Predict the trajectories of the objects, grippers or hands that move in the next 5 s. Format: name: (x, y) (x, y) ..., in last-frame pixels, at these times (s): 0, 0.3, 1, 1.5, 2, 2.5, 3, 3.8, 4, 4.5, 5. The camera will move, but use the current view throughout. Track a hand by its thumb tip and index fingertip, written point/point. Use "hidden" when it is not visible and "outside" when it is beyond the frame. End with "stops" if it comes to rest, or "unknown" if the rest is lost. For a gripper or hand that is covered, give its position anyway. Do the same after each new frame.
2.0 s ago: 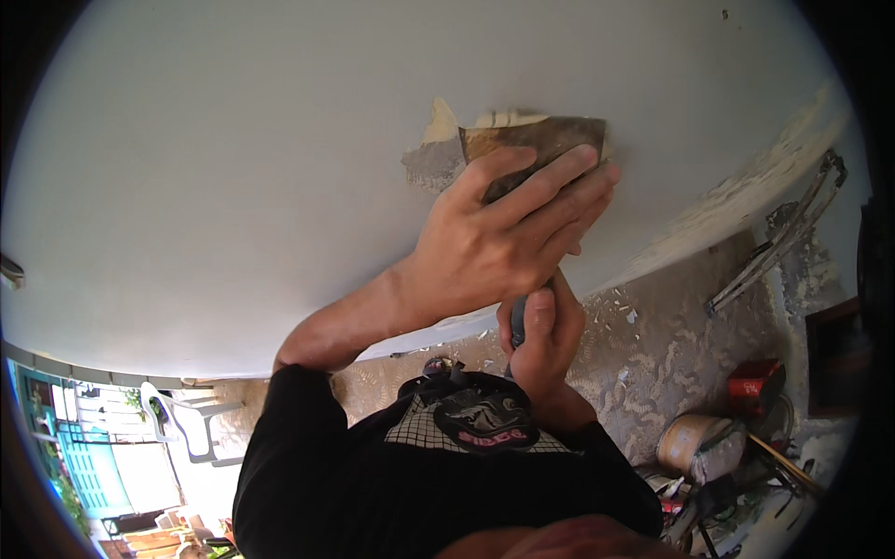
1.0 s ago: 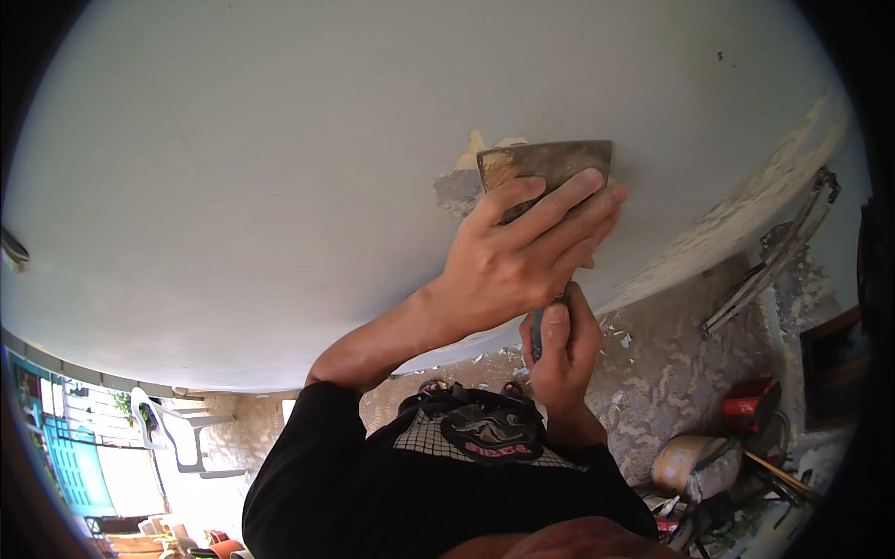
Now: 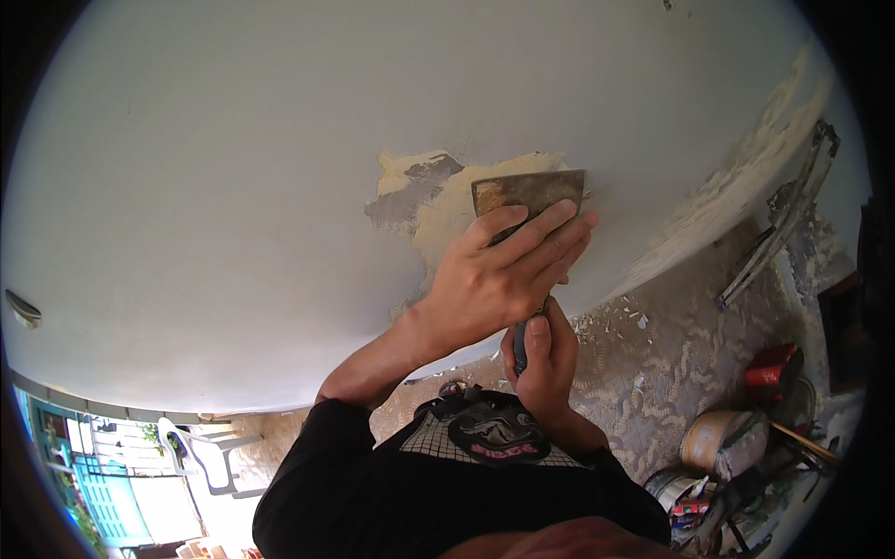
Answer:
wide metal paint scraper with black and red handle: (527, 224) (523, 221) (518, 207) (495, 203) (483, 219) (500, 191) (529, 244) (522, 237) (523, 235) (519, 243) (513, 234)
left hand: (555, 264)/(581, 231) (549, 253)/(573, 222) (541, 269)/(565, 232) (529, 257)/(557, 220) (532, 259)/(550, 225) (546, 239)/(572, 203) (557, 274)/(582, 244) (556, 266)/(574, 240) (559, 259)/(577, 233) (558, 272)/(574, 244) (554, 262)/(569, 235)
right hand: (543, 309)/(518, 323) (539, 303)/(510, 313) (533, 313)/(503, 321) (505, 303)/(486, 310) (494, 310)/(492, 308) (511, 297)/(506, 295) (546, 307)/(525, 317) (537, 301)/(520, 306) (536, 300)/(524, 303) (536, 317)/(528, 324) (527, 311)/(522, 317)

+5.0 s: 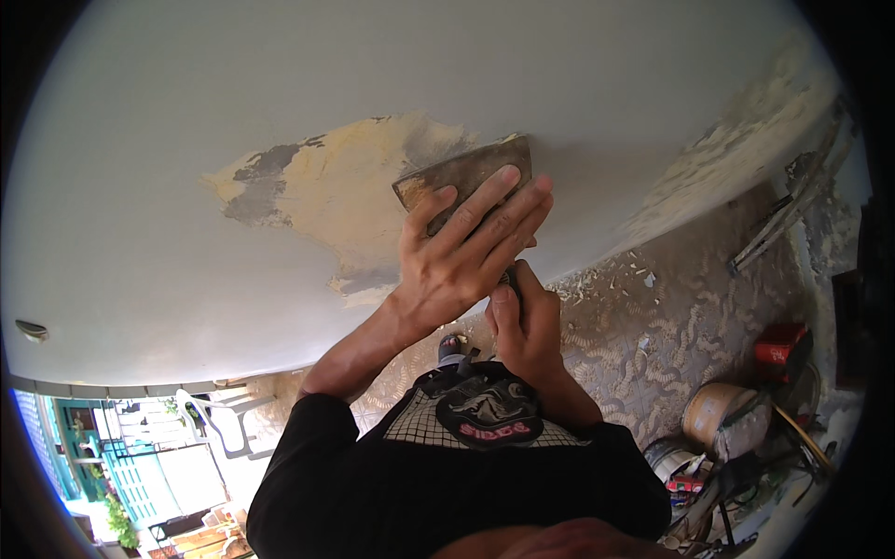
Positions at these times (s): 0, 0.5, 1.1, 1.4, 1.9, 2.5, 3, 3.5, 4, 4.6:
wide metal paint scraper with black and red handle: (475, 205) (491, 160) (466, 196) (460, 190) (483, 215) (492, 187) (497, 194) (497, 152) (446, 233) (403, 236)
left hand: (523, 238)/(539, 208) (535, 204)/(560, 170) (510, 220)/(533, 185) (502, 227)/(533, 185) (521, 229)/(544, 191) (540, 207)/(546, 158) (549, 217)/(551, 173) (546, 189)/(560, 149) (495, 227)/(486, 193) (480, 244)/(433, 199)
right hand: (491, 293)/(490, 296) (507, 257)/(504, 259) (491, 280)/(494, 277) (487, 284)/(491, 283) (514, 281)/(510, 295) (520, 288)/(550, 235) (519, 298)/(544, 264) (522, 277)/(550, 243) (489, 298)/(496, 272) (496, 303)/(472, 280)

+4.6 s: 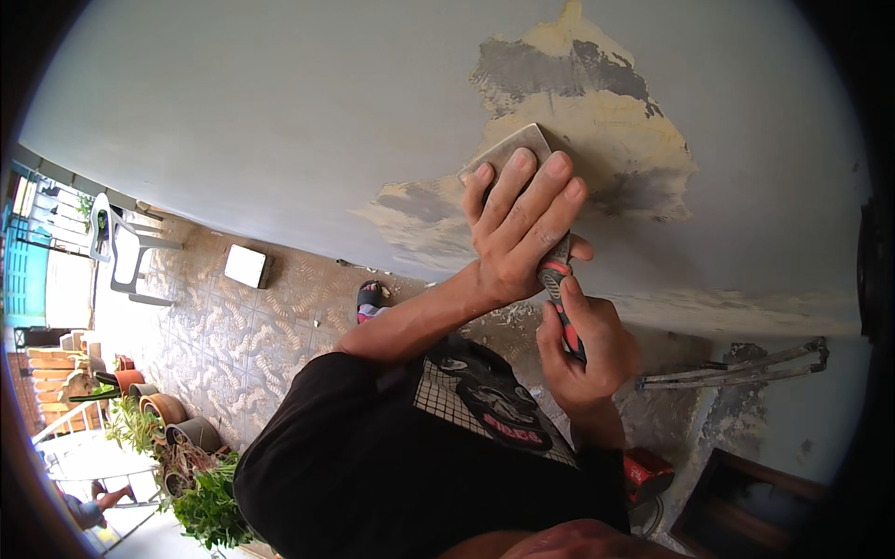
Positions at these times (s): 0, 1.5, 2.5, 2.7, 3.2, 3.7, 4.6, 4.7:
wide metal paint scraper with black and red handle: (526, 198) (472, 230) (510, 227) (525, 222) (510, 233) (529, 232) (519, 241) (513, 242)
left hand: (594, 259)/(585, 195) (483, 261)/(522, 250) (495, 250)/(512, 251) (501, 242)/(517, 246) (494, 255)/(521, 257) (506, 268)/(527, 262) (487, 261)/(510, 270) (487, 259)/(511, 267)
right hand: (553, 309)/(569, 282) (439, 296)/(470, 284) (417, 255)/(476, 251) (427, 249)/(482, 247) (451, 272)/(476, 251) (457, 271)/(485, 258) (457, 275)/(479, 263) (454, 275)/(475, 263)

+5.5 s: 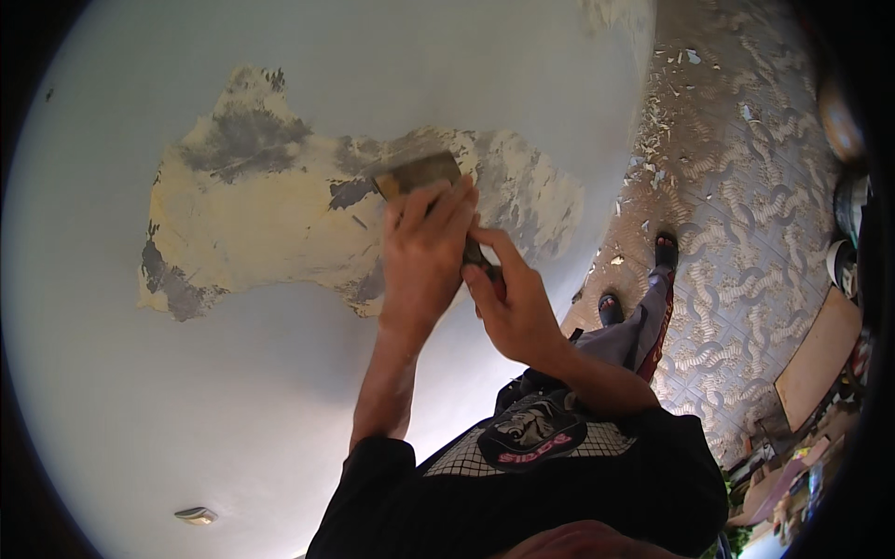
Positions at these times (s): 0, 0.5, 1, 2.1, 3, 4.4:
wide metal paint scraper with black and red handle: (434, 200) (423, 156) (396, 138) (368, 175) (423, 167) (483, 168)
left hand: (473, 207)/(476, 187) (458, 181)/(464, 153) (441, 177)/(448, 152) (400, 175)/(409, 148) (451, 193)/(459, 171) (502, 199)/(513, 171)
right hand: (468, 268)/(471, 227) (461, 239)/(464, 198) (445, 227)/(447, 186) (400, 237)/(404, 199) (457, 240)/(450, 212) (502, 234)/(503, 213)

